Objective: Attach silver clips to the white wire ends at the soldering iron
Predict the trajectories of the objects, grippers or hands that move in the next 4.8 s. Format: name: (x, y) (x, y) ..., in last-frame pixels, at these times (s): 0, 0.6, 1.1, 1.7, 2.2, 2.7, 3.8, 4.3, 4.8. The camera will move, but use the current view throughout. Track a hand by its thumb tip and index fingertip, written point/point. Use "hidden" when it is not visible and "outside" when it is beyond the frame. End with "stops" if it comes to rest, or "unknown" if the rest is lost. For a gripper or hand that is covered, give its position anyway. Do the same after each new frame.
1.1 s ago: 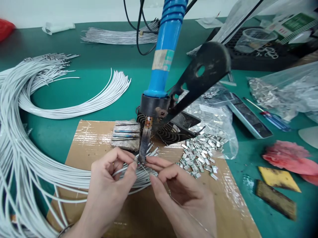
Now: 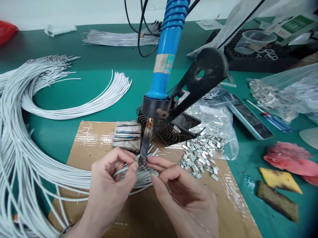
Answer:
right hand: (152, 173)/(158, 190) (151, 172)/(156, 188) (150, 173)/(153, 189) (150, 173)/(153, 187) (150, 173)/(152, 187) (150, 173)/(152, 188) (150, 173)/(151, 186) stops

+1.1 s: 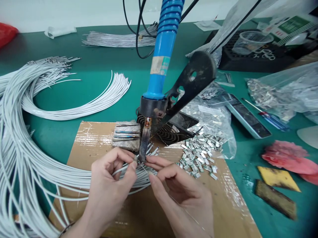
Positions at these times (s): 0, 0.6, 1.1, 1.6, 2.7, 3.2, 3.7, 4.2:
right hand: (149, 172)/(152, 187) (149, 172)/(152, 186) (150, 172)/(151, 186) (149, 172)/(151, 186) (149, 172)/(150, 184) (149, 171)/(150, 185) (148, 173)/(149, 183) (148, 173)/(147, 183)

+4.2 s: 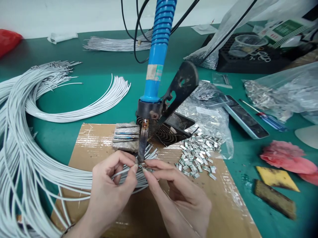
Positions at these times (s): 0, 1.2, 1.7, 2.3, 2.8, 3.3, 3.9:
white wire: (120, 173) (147, 221) hidden hidden hidden hidden hidden
white wire: hidden hidden (140, 206) (152, 221) (147, 216) (148, 228) (150, 211)
thin solder wire: (168, 197) hidden hidden (199, 222) (194, 232) (212, 222) (198, 235)
small silver clip: (142, 166) (161, 226) hidden hidden hidden hidden hidden
left hand: (137, 166)/(135, 172) (143, 215)/(147, 226) (122, 199)/(130, 199) (163, 227)/(156, 235) (159, 213)/(148, 219) (170, 229)/(161, 237) (163, 214)/(149, 222)
right hand: (147, 173)/(147, 182) (242, 182)/(206, 177) (197, 184)/(186, 191) (176, 199)/(168, 210) (155, 211)/(151, 207) (189, 194)/(174, 191) (160, 209)/(154, 208)

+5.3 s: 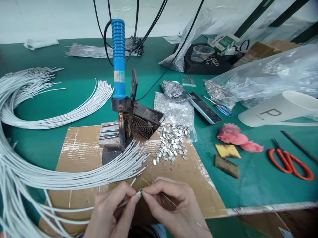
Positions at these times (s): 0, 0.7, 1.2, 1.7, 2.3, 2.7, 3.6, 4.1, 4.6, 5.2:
red-handled scissors: (284, 157) (284, 157) (290, 173) (157, 234) outside outside outside outside (162, 221) (148, 232)
white wire: (125, 203) (126, 208) (128, 212) (119, 222) (112, 232) (114, 231) (121, 229) (114, 228) (117, 219) (116, 223)
right hand: (142, 191)/(141, 204) (252, 161)/(244, 161) (270, 165)/(264, 168) (146, 236)/outside (146, 231)/outside (146, 223)/outside (152, 230)/outside (156, 225)/outside (153, 202)/(171, 225) (146, 217)/outside

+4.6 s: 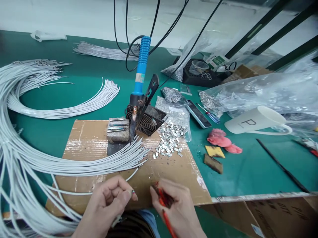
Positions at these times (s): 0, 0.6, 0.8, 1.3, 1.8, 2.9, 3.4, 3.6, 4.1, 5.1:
red-handled scissors: (162, 202) (150, 210) (151, 210) (153, 212) (193, 198) (149, 208) (151, 209) (151, 209) (147, 208) (148, 208)
thin solder wire: hidden hidden hidden (169, 225) hidden (165, 222) (166, 223) (166, 223) (161, 225) (163, 221)
left hand: (135, 184)/(132, 200) (136, 187)/(132, 203) (136, 188)/(132, 204) (141, 191)/(133, 206) (133, 187)/(130, 201) (134, 188)/(131, 201) (135, 189)/(131, 202) (135, 188)/(131, 202) (135, 188)/(134, 198) (132, 188)/(129, 199)
right hand: (154, 188)/(169, 204) (148, 200)/(161, 215) (147, 199)/(159, 219) (150, 203)/(160, 218) (168, 180)/(176, 206) (146, 198)/(156, 216) (145, 195)/(157, 216) (145, 195)/(155, 216) (144, 192)/(150, 212) (144, 194)/(150, 213)

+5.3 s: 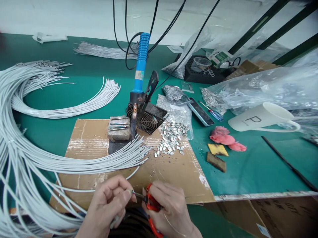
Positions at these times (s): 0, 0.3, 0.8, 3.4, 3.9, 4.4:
red-handled scissors: (151, 204) (152, 204) (187, 197) (258, 166) stops
white wire: (126, 196) (128, 197) (120, 191) (122, 180) (121, 178) (122, 184)
left hand: (134, 185)/(131, 198) (137, 186)/(132, 200) (130, 181)/(129, 191) (137, 164)/(132, 176) (137, 165)/(130, 172) (136, 169)/(133, 177)
right hand: (146, 190)/(153, 210) (147, 189)/(154, 209) (163, 179)/(167, 204) (155, 181)/(133, 197) unknown

